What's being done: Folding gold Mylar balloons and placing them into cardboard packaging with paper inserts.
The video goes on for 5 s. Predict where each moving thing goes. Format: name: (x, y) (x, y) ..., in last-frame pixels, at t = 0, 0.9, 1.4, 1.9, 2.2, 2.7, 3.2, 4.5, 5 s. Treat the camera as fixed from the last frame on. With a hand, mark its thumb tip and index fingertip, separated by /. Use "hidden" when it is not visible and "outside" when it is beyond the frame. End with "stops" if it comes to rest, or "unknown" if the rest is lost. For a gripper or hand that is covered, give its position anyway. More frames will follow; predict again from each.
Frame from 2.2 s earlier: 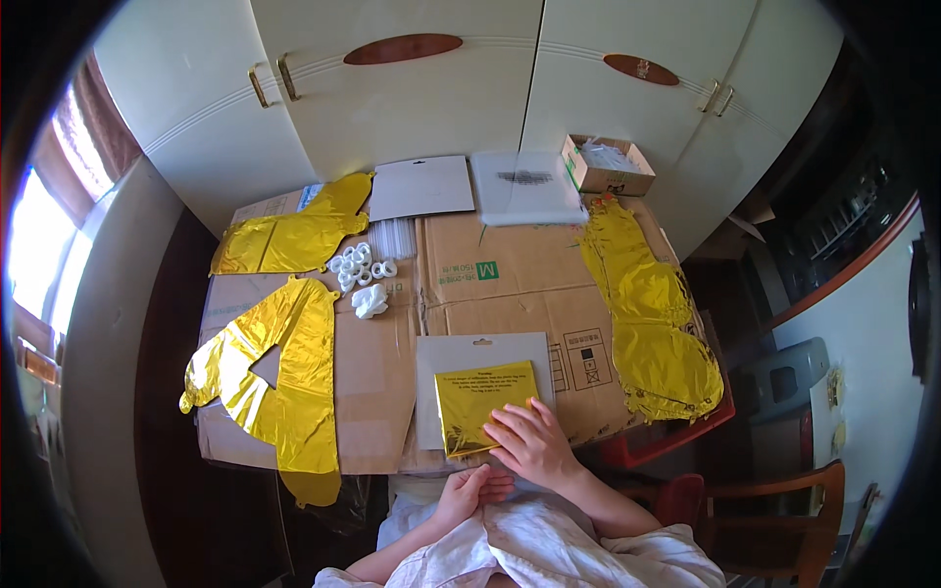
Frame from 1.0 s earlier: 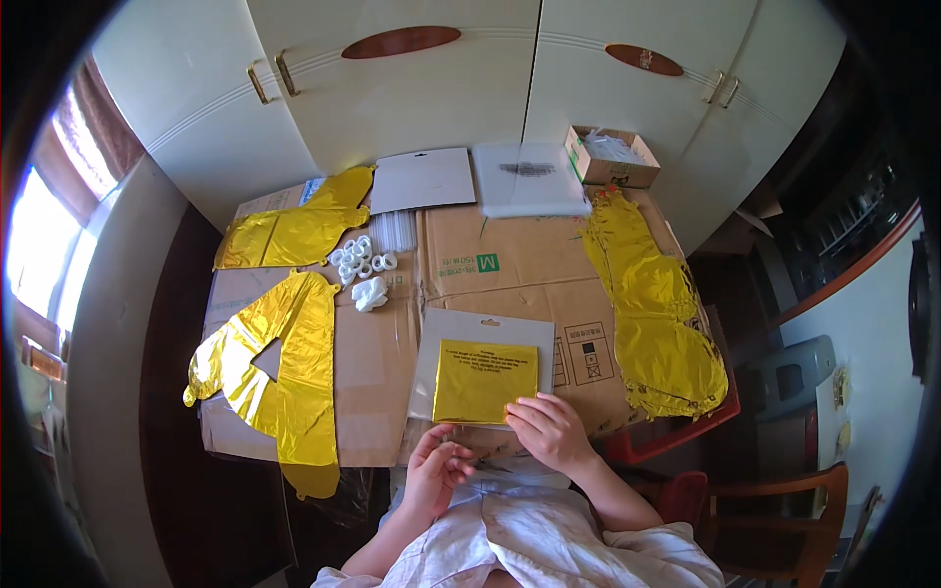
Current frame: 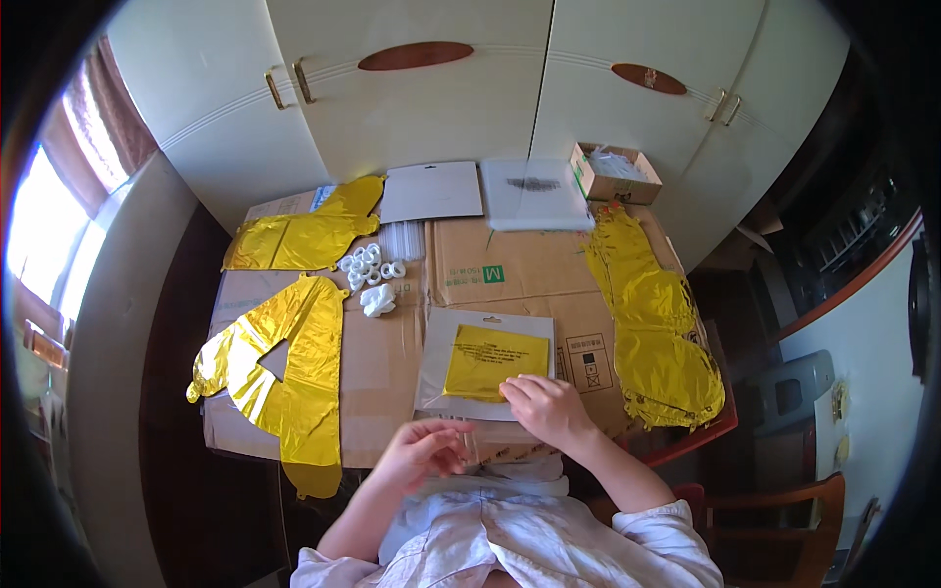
clear bag with card and folded gold balloon: (487, 365) (483, 335) (490, 329) (488, 329) (485, 331) (490, 355) (490, 355) (493, 367) (494, 369)
small white ribbon roll: hidden hidden (431, 331) (500, 356) hidden hidden hidden hidden hidden
left hand: (447, 426)/(462, 418) (391, 281)/(391, 279) (427, 346)/(430, 335) (489, 387)/(492, 368) (506, 402)/(494, 367) (452, 402)/(452, 381) (485, 355)/(484, 319) (435, 406)/(423, 368) (435, 406)/(423, 369)
right hand: (517, 398)/(509, 388) (519, 353)/(516, 350) (523, 346)/(517, 339) (514, 351)/(519, 349) (510, 364)/(509, 357) (507, 399)/(508, 379) (494, 361)/(508, 323) (483, 338)/(487, 333) (481, 343)/(484, 338)

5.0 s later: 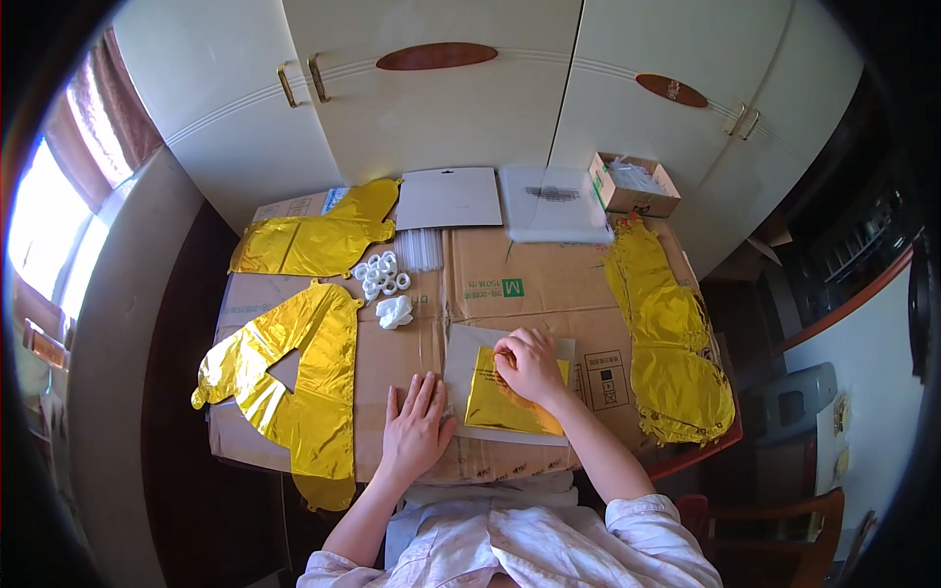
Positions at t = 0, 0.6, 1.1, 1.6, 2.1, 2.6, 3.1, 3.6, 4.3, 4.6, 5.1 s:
clear bag with card and folded gold balloon: (510, 384) (508, 384) (525, 386) (524, 388) (528, 385) (531, 385) (526, 384) stops
clear plastic straw: hidden hidden hidden hidden hidden (450, 292) (479, 441) (469, 420) stops
left hand: (451, 420)/(439, 383) (424, 404)/(415, 373) (422, 257)/(416, 256) (420, 253)/(417, 253) (427, 253)/(417, 250) (443, 296)/(432, 294) (468, 463)/(461, 461) (469, 440)/(466, 435) (458, 447)/(452, 447) (462, 442)/(459, 439) (459, 448)/(455, 446)
right hand: (498, 357)/(501, 352) (526, 420)/(534, 372) (528, 452)/(540, 406) (522, 451)/(530, 411) (532, 450)/(526, 440) (526, 455)/(516, 432) stops

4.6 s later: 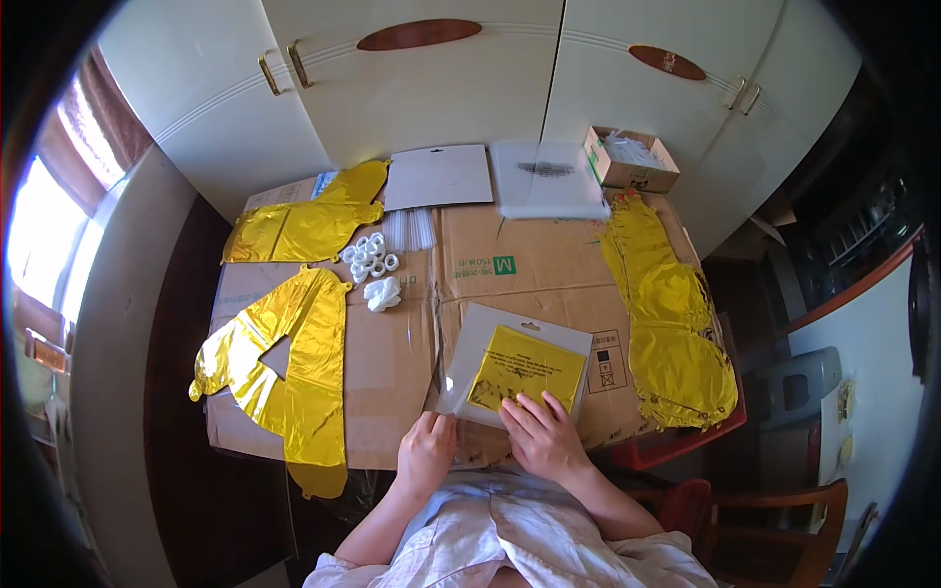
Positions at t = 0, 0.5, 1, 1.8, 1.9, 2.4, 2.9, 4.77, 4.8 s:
clear plastic straw: (459, 403) (458, 408) (460, 404) (461, 408) (458, 414) (457, 404) (459, 398) (477, 392) (476, 392)
left hand: (454, 427)/(451, 424) (451, 432)/(447, 430) (455, 426)/(454, 423) (448, 441)/(456, 423) (446, 447)/(453, 431) (460, 436)/(453, 437) (459, 434)/(454, 419) (462, 430)/(470, 409) (462, 431)/(470, 409)
right hand: (515, 438)/(504, 413) (515, 437)/(507, 416) (516, 437)/(504, 414) (515, 439)/(503, 417) (516, 441)/(504, 420) (518, 444)/(503, 423) (518, 445)/(502, 425) (478, 455)/(482, 448) (478, 454)/(482, 448)

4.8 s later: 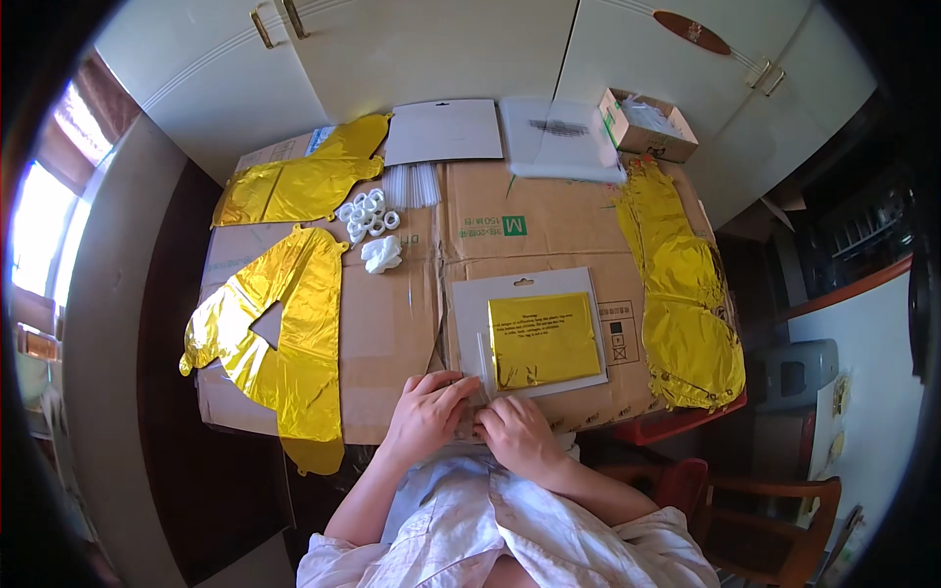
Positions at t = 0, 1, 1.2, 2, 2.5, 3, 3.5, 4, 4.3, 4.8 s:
clear bag with card and folded gold balloon: (529, 335) (534, 349) (532, 352) (525, 377) (525, 377) (524, 375) (527, 375) (522, 370) (527, 399) (558, 476)
clear plastic straw: (481, 362) (483, 372) (479, 376) (472, 400) (471, 397) (470, 397) (472, 394) (468, 388) (471, 409) hidden
thin adhesive backing strip: hidden (566, 424) hidden hidden hidden hidden hidden (641, 403) hidden hidden
left hand: (465, 403)/(474, 380) (459, 415)/(477, 394) (459, 424)/(473, 406) (465, 442)/(464, 435) (464, 435)/(459, 438) (464, 426)/(455, 438) (476, 444)/(482, 425) (486, 458)/(481, 415) (461, 462)/(471, 437) (498, 476)/(509, 442)
right hand: (481, 428)/(485, 421) (626, 424)/(621, 428) (725, 405)/(719, 404) (574, 440)/(583, 425) (566, 436)/(585, 427) (577, 422)/(586, 429) (571, 437)/(567, 427) (583, 434)/(587, 415) (588, 444)/(599, 435) (635, 480)/(633, 473)

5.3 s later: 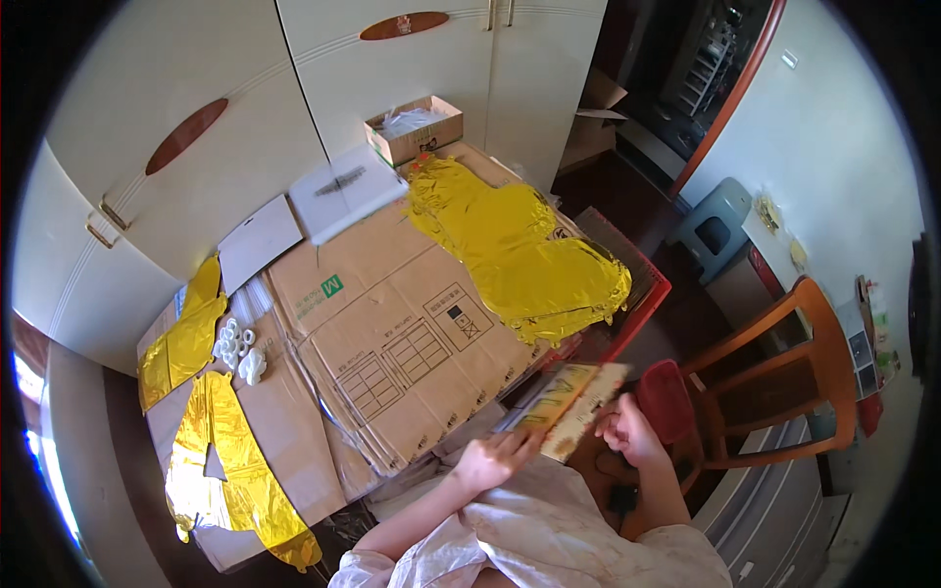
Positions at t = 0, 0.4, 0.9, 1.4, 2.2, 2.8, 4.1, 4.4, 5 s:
gold letter A foil balloon: (223, 448) (223, 448) (223, 448) (223, 448) (223, 448) (237, 467) stops
left hand: (520, 448)/(541, 427) (541, 430)/(548, 409) (489, 451)/(493, 435) (492, 486)/(493, 463) (352, 556)/(352, 558) (301, 571)/(299, 568) (311, 545)/(297, 534) (310, 542)/(293, 531) (321, 554)/(293, 532)
right hand: (623, 394)/(606, 408) (625, 379)/(621, 380) (598, 418)/(599, 418) (503, 447)/(505, 466) (321, 532)/(311, 532) (304, 526)/(304, 520) (296, 534)/(298, 527) (288, 511)/(280, 502) (265, 373)/(266, 370)

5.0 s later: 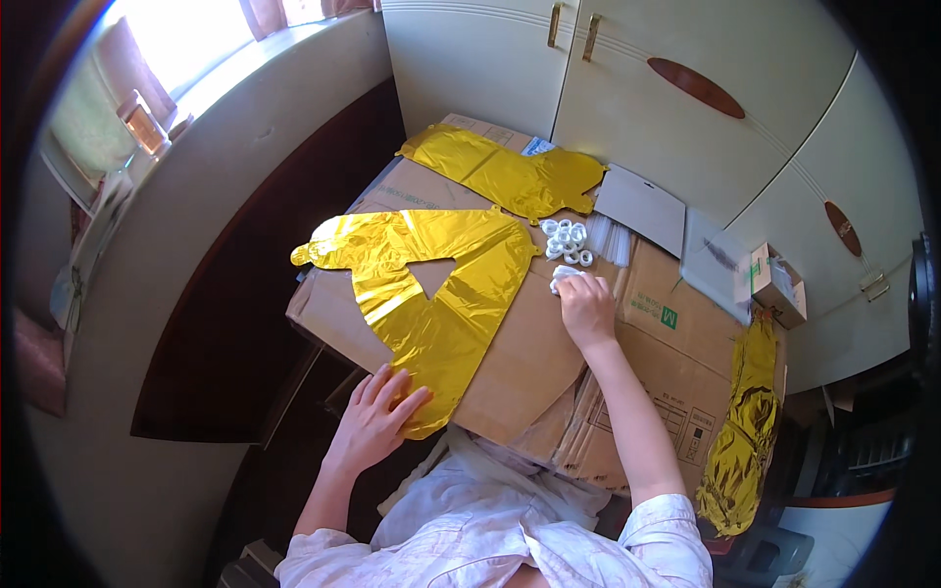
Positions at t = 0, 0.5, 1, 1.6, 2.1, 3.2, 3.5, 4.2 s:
left hand: (407, 430)/(419, 396) (423, 427)/(419, 407) (431, 428)/(421, 400) (434, 424)/(420, 386) (406, 350)/(403, 343) (321, 243)/(318, 244) (357, 301)/(350, 281) (419, 402)/(416, 393)
right hand: (558, 289)/(560, 288) (450, 418)/(443, 406) (436, 403)/(435, 397) (423, 400)/(425, 392) (442, 426)/(441, 409) (450, 410)/(455, 411) (442, 403)/(446, 396) (440, 397)/(441, 384)

